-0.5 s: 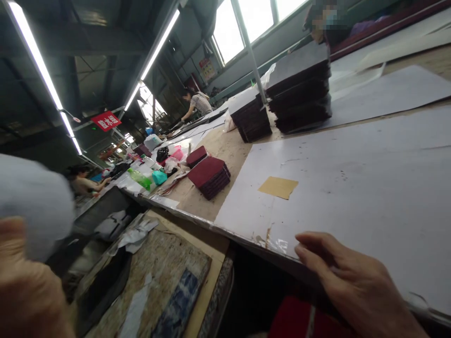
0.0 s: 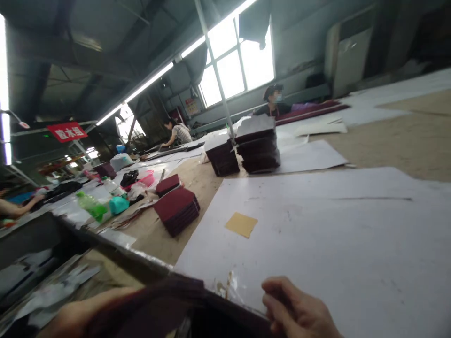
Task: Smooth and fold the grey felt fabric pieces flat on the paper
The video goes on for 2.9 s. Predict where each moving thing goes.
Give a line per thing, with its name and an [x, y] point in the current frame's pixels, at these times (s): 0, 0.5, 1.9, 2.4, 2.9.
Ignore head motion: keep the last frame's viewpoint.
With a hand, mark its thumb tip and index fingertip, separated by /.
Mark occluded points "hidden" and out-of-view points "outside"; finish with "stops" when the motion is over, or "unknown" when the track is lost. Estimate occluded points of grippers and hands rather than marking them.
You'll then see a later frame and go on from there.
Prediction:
stack of grey felt pieces with maroon backing: hidden outside hidden [150, 328] outside

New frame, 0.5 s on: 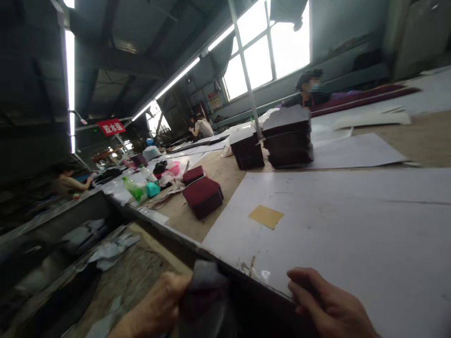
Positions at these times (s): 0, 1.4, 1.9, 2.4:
stack of grey felt pieces with maroon backing: [204, 299] hidden [190, 283] outside

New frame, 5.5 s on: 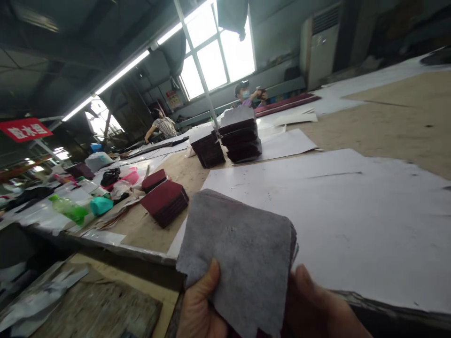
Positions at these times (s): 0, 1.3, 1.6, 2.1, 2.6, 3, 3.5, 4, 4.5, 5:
stack of grey felt pieces with maroon backing: [240, 258] [310, 220] [311, 215] [310, 222] [310, 226] [312, 224] [313, 222] [306, 216] stops
left hand: [216, 258]/[207, 247] [291, 203]/[283, 196] [293, 203]/[282, 193] [286, 202]/[272, 189] [281, 203]/[265, 189] [283, 205]/[270, 190] [284, 206]/[276, 190] [284, 196]/[274, 187] [287, 194]/[284, 186] [286, 196]/[282, 190]
right hand: [293, 264]/[252, 269] [323, 203]/[320, 191] [327, 202]/[325, 192] [325, 196]/[325, 182] [319, 198]/[316, 192] [333, 209]/[345, 210] [330, 211]/[337, 210] [326, 203]/[326, 193] [337, 187]/[328, 187] [334, 188]/[328, 192]

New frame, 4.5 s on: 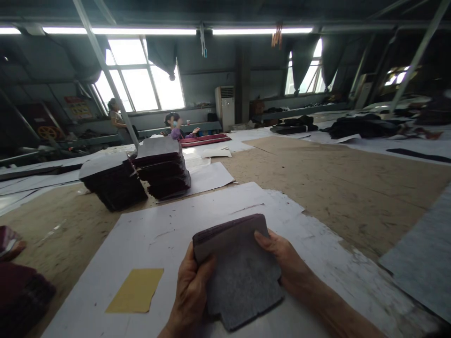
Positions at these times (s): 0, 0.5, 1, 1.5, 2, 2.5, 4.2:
stack of grey felt pieces with maroon backing: [238, 270] [235, 271] [235, 274] [238, 282] [240, 282] [239, 281] [227, 253]
left hand: [212, 251]/[209, 235] [212, 250]/[208, 239] [211, 250]/[209, 242] [212, 248]/[213, 240] [212, 252]/[211, 239] [211, 248]/[212, 236] [198, 244]/[205, 238]
right hand: [253, 231]/[246, 228] [251, 234]/[247, 234] [255, 244]/[252, 233] [251, 242]/[249, 237] [249, 239]/[248, 235] [247, 241]/[248, 235] [233, 228]/[232, 218]

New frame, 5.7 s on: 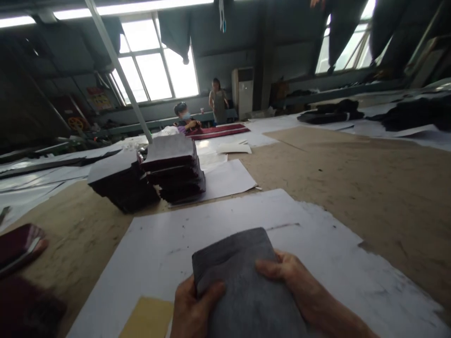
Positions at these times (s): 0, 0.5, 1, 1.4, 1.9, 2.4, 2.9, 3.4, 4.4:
stack of grey felt pieces with maroon backing: [245, 286] [247, 310] [245, 317] [243, 317] [245, 322] [247, 318] [247, 315] [247, 327] outside
left hand: [224, 289]/[220, 286] [219, 287]/[218, 280] [215, 283]/[217, 278] [216, 286]/[217, 283] [219, 287]/[219, 284] [220, 287]/[221, 282] [217, 284]/[218, 271] [218, 288]/[220, 279] outside/[209, 322]
right hand: [254, 270]/[247, 265] [253, 276]/[245, 270] [254, 286]/[249, 273] [265, 270]/[261, 259] [280, 242]/[266, 260] [265, 257]/[257, 259] [258, 272]/[251, 265] [258, 275]/[254, 260] outside

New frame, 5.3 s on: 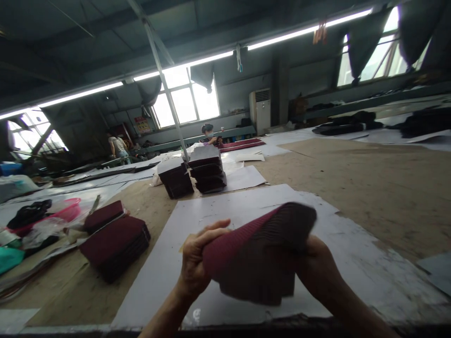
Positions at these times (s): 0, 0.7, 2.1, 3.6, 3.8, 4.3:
stack of grey felt pieces with maroon backing: [257, 253] [247, 272] [251, 267] [259, 244] [262, 242] [265, 241]
left hand: [231, 245]/[232, 232] [234, 256]/[237, 239] [241, 256]/[240, 252] [239, 213]/[232, 208] [239, 215]/[233, 209] [241, 215]/[237, 210]
right hand: [273, 252]/[263, 239] [275, 260]/[263, 236] [274, 254]/[268, 244] [276, 214]/[272, 205] [281, 211]/[279, 203] [285, 212]/[281, 206]

